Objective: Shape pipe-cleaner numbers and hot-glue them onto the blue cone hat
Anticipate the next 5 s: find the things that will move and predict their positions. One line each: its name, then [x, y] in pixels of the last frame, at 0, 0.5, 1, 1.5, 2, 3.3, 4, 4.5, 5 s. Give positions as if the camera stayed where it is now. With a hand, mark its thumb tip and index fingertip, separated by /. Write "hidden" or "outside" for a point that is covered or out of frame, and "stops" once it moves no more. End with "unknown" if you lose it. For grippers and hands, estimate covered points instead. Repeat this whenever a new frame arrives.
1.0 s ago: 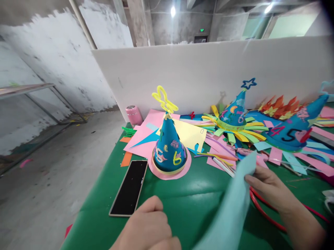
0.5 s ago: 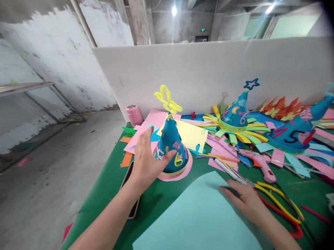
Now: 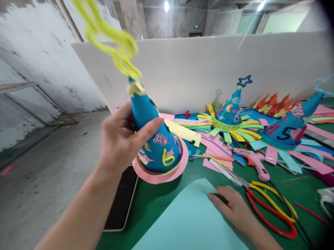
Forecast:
blue cone hat with yellow topper: [156, 139] [149, 127] [173, 132] [171, 134] [172, 133] [173, 129] stops
black smartphone: [123, 196] [123, 196] [123, 196] [123, 196] [123, 196] [123, 196] [110, 195] [89, 208] [91, 200]
left hand: [162, 122]/[154, 116] [148, 86]/[141, 88] [181, 108]/[173, 108] [181, 119]/[175, 112] [168, 152]/[166, 144] [169, 178]/[169, 163] [117, 200]/[110, 182] [125, 173]/[120, 159] [129, 141]/[126, 145]
right hand: [211, 196]/[219, 204] [212, 195]/[220, 204] [212, 194]/[221, 204] [211, 195]/[220, 204] [215, 192]/[222, 201] [213, 188]/[217, 194] [209, 190]/[211, 194] [207, 189]/[209, 193] [206, 186]/[211, 193]

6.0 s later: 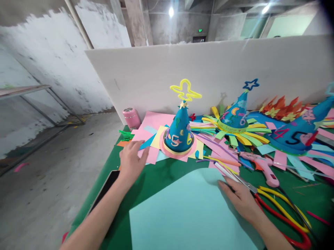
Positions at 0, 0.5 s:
light blue paper sheet: [193, 215] [192, 207]
left hand: [146, 149]/[145, 143] [206, 247]/[208, 218]
right hand: [221, 184]/[225, 193] [229, 180]/[225, 179]

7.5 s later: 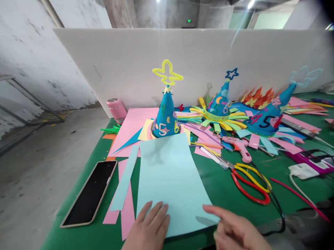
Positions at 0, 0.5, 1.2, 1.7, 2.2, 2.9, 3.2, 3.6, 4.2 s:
blue cone hat with yellow topper: [166, 118] [166, 118] [166, 118] [166, 118] [166, 118] [151, 113] [153, 107] stops
light blue paper sheet: [170, 184] [166, 168] stops
purple pipe cleaner: hidden hidden [202, 131] [202, 131] [190, 125] [197, 126] [199, 126] [200, 127] [203, 128]
left hand: [164, 227]/[171, 219] [195, 215]/[191, 190] [206, 182]/[204, 164] [206, 178]/[203, 162] [200, 147]/[196, 138] [172, 129]/[174, 128] [190, 132]/[192, 126] [204, 138]/[202, 131] [207, 140]/[203, 136]

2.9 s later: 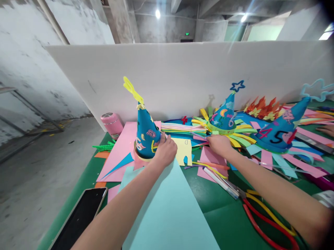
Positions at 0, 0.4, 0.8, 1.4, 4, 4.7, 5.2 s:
purple pipe cleaner: [201, 144] [204, 147] [206, 151] [211, 163] stops
left hand: [173, 148]/[175, 146] [193, 152]/[195, 144] [209, 158]/[206, 149] [213, 161]/[208, 155] unknown
right hand: [209, 143]/[210, 142] [218, 156]/[212, 151] [210, 145]/[208, 146] [208, 146]/[209, 147] [208, 142]/[207, 136] [205, 131]/[203, 127] [210, 133]/[210, 133]

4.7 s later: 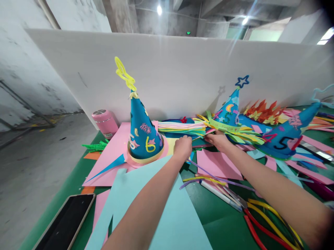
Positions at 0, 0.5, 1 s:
right hand: [205, 133]/[203, 129] [210, 136]/[210, 135] [208, 134]/[207, 133]

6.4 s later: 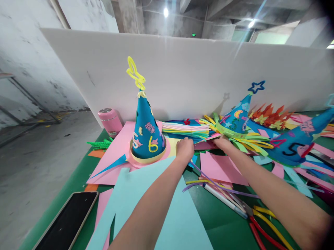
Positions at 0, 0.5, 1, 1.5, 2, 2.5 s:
pink paper scrap: [212, 140] [212, 144] [210, 146] [210, 146] [208, 144] hidden

